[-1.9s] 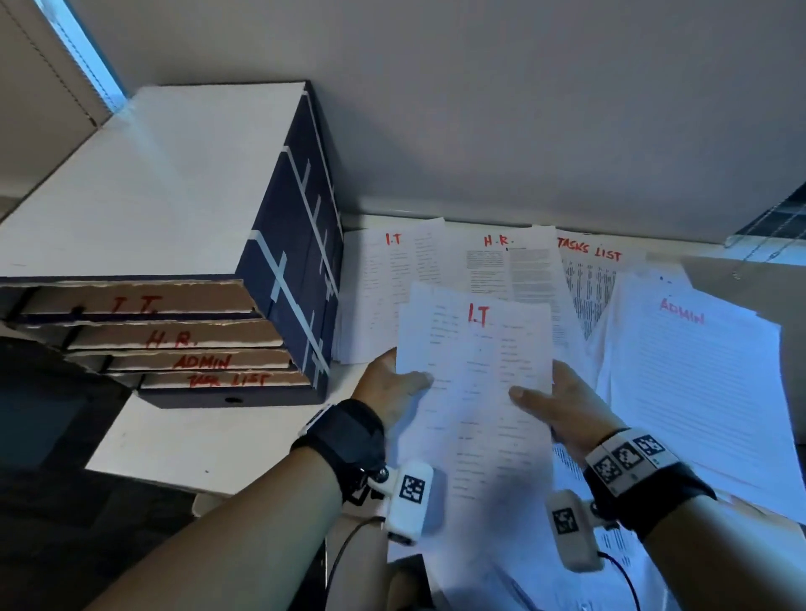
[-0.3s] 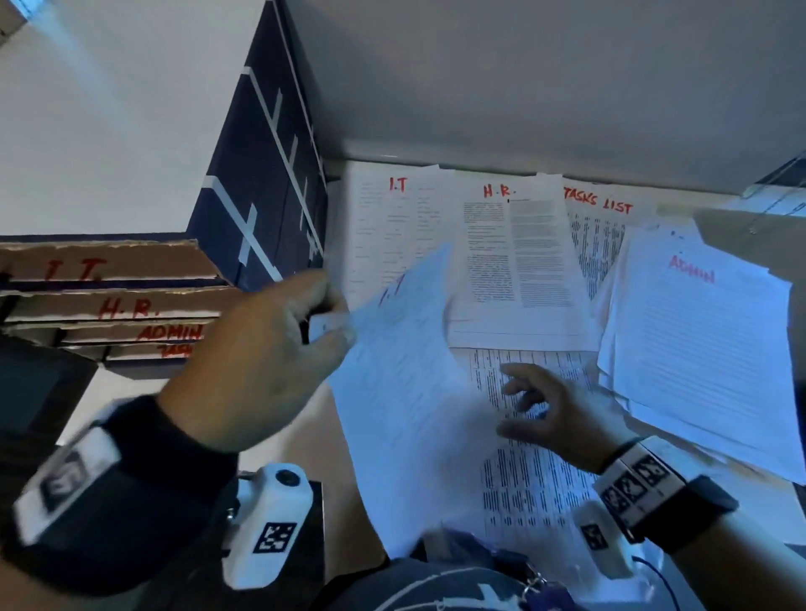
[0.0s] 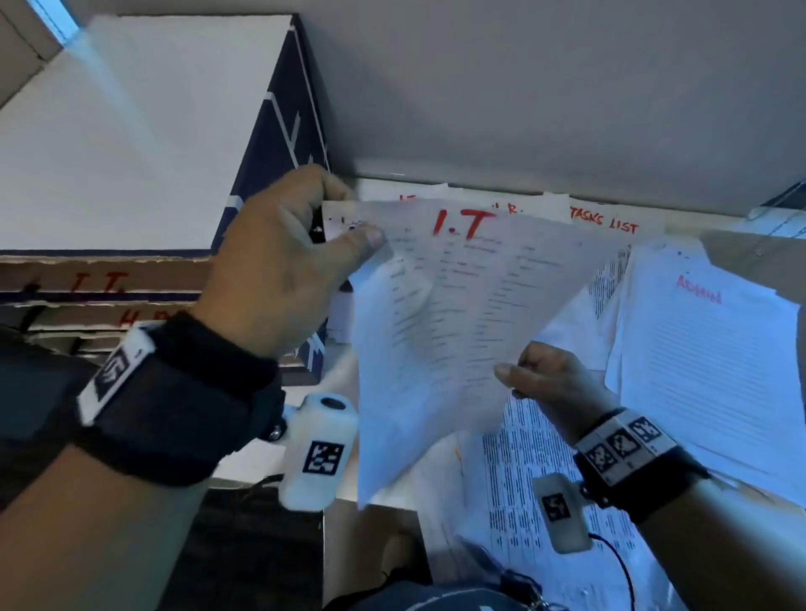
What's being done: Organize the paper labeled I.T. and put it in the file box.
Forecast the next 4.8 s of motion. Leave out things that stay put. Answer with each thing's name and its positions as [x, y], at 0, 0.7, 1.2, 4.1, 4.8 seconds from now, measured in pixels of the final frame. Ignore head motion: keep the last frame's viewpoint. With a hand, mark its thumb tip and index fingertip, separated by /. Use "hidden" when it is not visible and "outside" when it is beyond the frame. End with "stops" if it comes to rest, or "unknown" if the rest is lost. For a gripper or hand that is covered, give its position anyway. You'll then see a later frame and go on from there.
I.T sheet with three columns of faint text: [447, 321] [409, 264] [417, 258] stops
IT sheet with dense sideways table: [542, 479] [542, 479] [542, 479] [585, 472] [544, 490]
left hand: [374, 223]/[358, 217] [429, 431]/[405, 388] [424, 440]/[413, 385] [430, 367]/[405, 324] [400, 334]/[399, 334]
right hand: [493, 370]/[500, 375] [464, 256]/[470, 274] [645, 493]/[667, 502] [647, 442]/[644, 433] [593, 410]/[579, 417]

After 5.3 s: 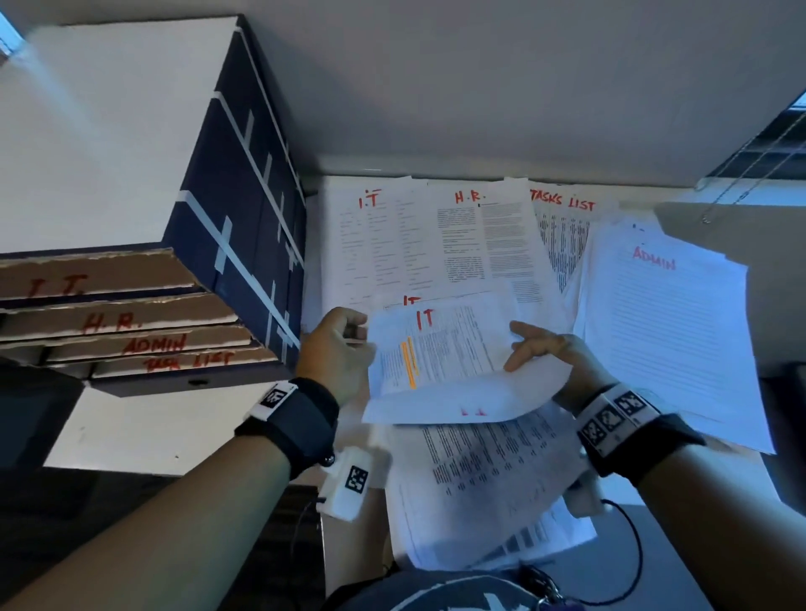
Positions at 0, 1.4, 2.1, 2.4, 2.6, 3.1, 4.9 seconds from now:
IT sheet with dense sideways table: [485, 456] [506, 469] [478, 404] [471, 411] [456, 408] [487, 358] [393, 233]
IT sheet with orange highlight and grey bars: [447, 355] [459, 365] [408, 496] [436, 333] [367, 372] [393, 403] [400, 358]
left hand: [367, 344]/[368, 329] [390, 344]/[386, 343] [358, 352]/[369, 339] [359, 337]/[356, 322] [350, 333]/[348, 330] [376, 366]/[389, 354] [321, 331]/[319, 302]
right hand: [513, 344]/[511, 378] [535, 413]/[520, 409] [510, 351]/[513, 346] [512, 361]/[510, 358] [501, 395]/[526, 397] [536, 337]/[535, 348] [505, 206]/[467, 248]

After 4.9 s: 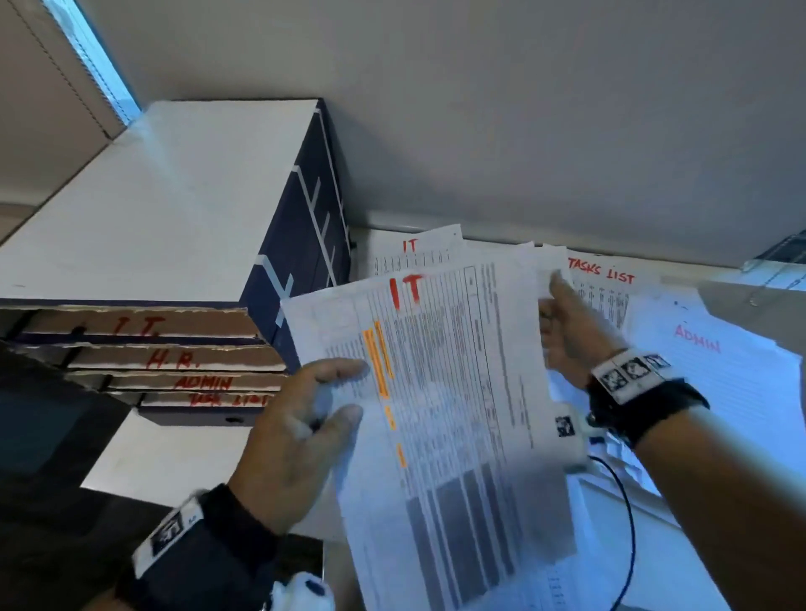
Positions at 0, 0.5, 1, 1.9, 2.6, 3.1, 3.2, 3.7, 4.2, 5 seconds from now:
IT sheet with orange highlight and grey bars: [441, 428] [510, 518] [523, 521] [525, 500] [504, 486] [469, 385] [479, 336] [420, 322] [439, 304] [439, 304]
bunch of IT spreadsheet pages: [554, 586] [554, 586] [554, 586] [554, 586] [554, 586] [554, 586] [554, 586] [554, 586] [498, 502] [495, 491]
left hand: [367, 394]/[370, 366] [460, 404]/[464, 402] [498, 419]/[495, 410] [446, 401]/[429, 352] [415, 353]/[398, 389] [385, 334]/[381, 345] [408, 353]/[399, 353] [439, 490]/[430, 440] [455, 512]/[441, 446] [424, 385]/[421, 383]
right hand: [550, 282]/[508, 317] [487, 460]/[495, 405] [478, 461]/[506, 397] [542, 423]/[538, 422] [547, 392]/[579, 427] [551, 453]/[549, 463] [534, 402]/[531, 411] [470, 320]/[481, 353] [534, 465]/[564, 454] [558, 449]/[567, 454]

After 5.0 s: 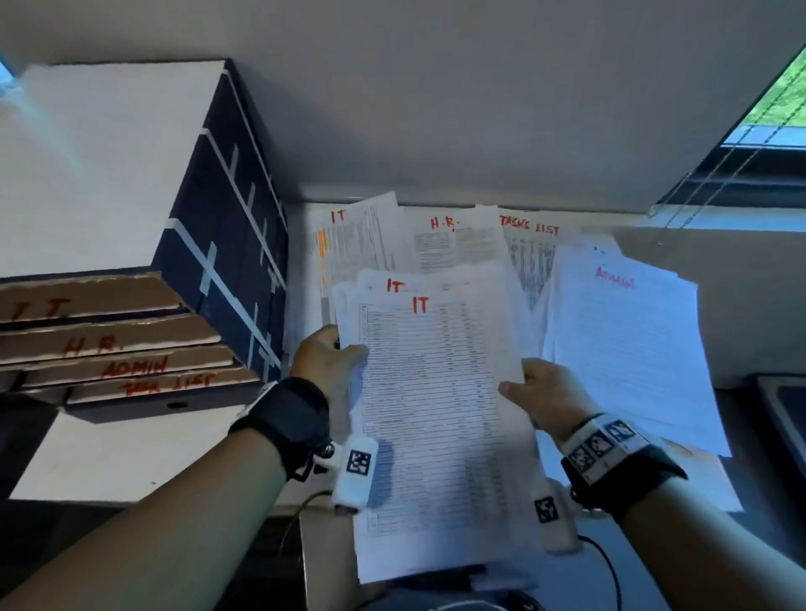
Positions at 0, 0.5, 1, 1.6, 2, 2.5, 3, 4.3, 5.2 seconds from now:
bunch of IT spreadsheet pages: [438, 428] [427, 434] [428, 437] [439, 451] [443, 463] [452, 471] [450, 470] [459, 463] [444, 451]
paper stack with Task list sheet: [485, 275] [477, 332] hidden hidden hidden hidden hidden hidden hidden
left hand: [368, 346]/[366, 345] [382, 360]/[370, 325] [362, 341]/[366, 324] [389, 355]/[383, 357] [384, 340]/[382, 318] [382, 330]/[384, 333] [380, 321]/[383, 325] [371, 319]/[366, 306] [370, 325]/[360, 314]
right hand: [498, 388]/[505, 391] [485, 402]/[503, 383] [472, 342]/[487, 304] [481, 357]/[486, 344] [504, 394]/[506, 391] [521, 382]/[516, 393] [506, 393]/[504, 391] [507, 388]/[500, 374] [493, 362]/[494, 369]

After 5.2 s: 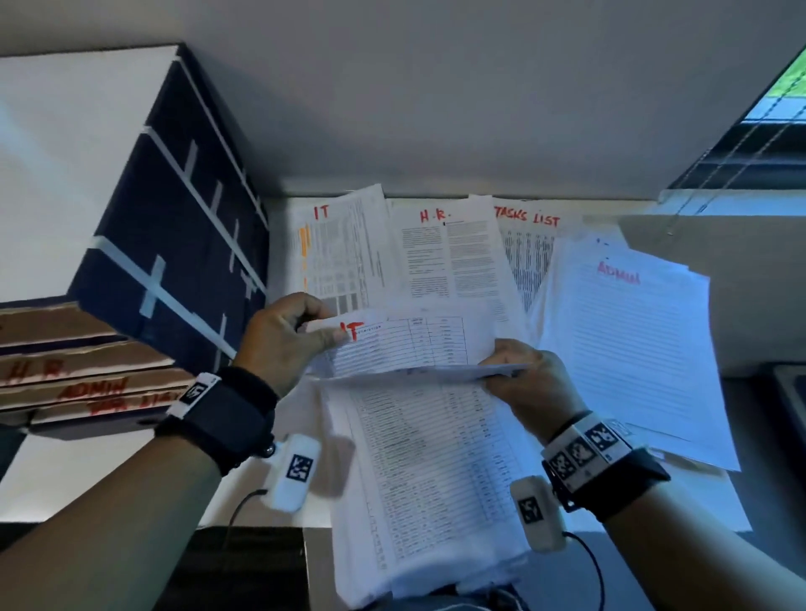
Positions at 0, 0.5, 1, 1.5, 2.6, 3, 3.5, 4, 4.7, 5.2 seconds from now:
bunch of IT spreadsheet pages: [428, 466] [432, 467] [426, 481] [432, 470] [444, 490] [444, 495] [442, 490] [446, 493] [441, 500] [452, 476]
left hand: [344, 336]/[333, 325] [341, 350]/[357, 314] [344, 362]/[359, 340] [334, 315]/[338, 305] [333, 347]/[344, 336] [357, 342]/[359, 345] [366, 383]/[374, 385] [347, 347]/[334, 324] [372, 418]/[360, 400] [362, 368]/[331, 336]
right hand: [480, 372]/[481, 380] [479, 373]/[481, 362] [472, 382]/[476, 395] [483, 385]/[485, 387] [502, 410]/[501, 407] [505, 416]/[504, 412] [503, 405]/[500, 392] [497, 412]/[511, 415] [498, 413]/[500, 401] [508, 415]/[505, 373]

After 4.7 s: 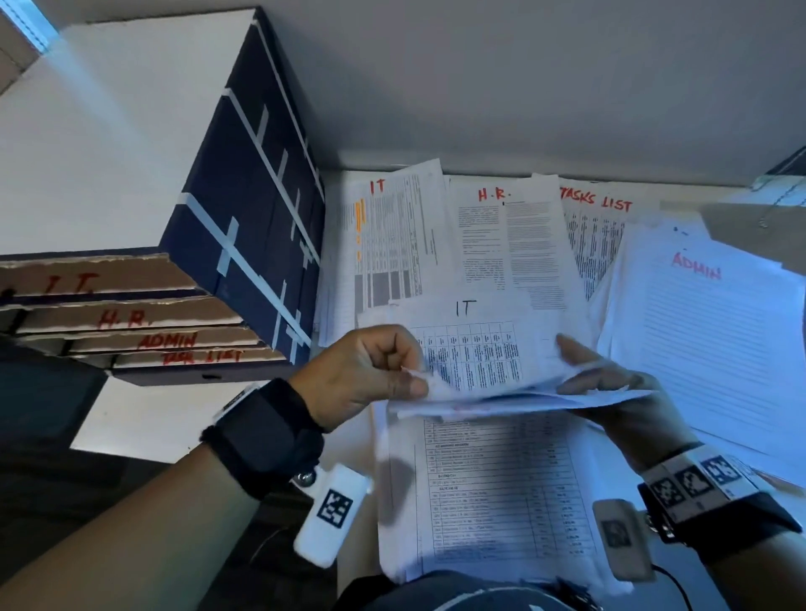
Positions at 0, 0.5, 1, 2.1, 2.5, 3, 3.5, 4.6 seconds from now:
bunch of IT spreadsheet pages: [491, 481] [500, 460] [493, 473] [498, 482] [503, 496] [502, 441] [479, 401] [518, 290]
left hand: [428, 393]/[417, 374] [412, 344]/[382, 311] [412, 323]/[402, 320] [389, 327]/[411, 312] [439, 411]/[434, 409] [409, 360]/[416, 386] [412, 348]/[422, 335] [415, 325]/[414, 336]
right hand: [553, 402]/[557, 390] [567, 405]/[565, 361] [558, 401]/[564, 392] [568, 414]/[567, 367] [576, 399]/[571, 355] [572, 384]/[577, 373] [535, 385]/[530, 363] [529, 385]/[535, 371]

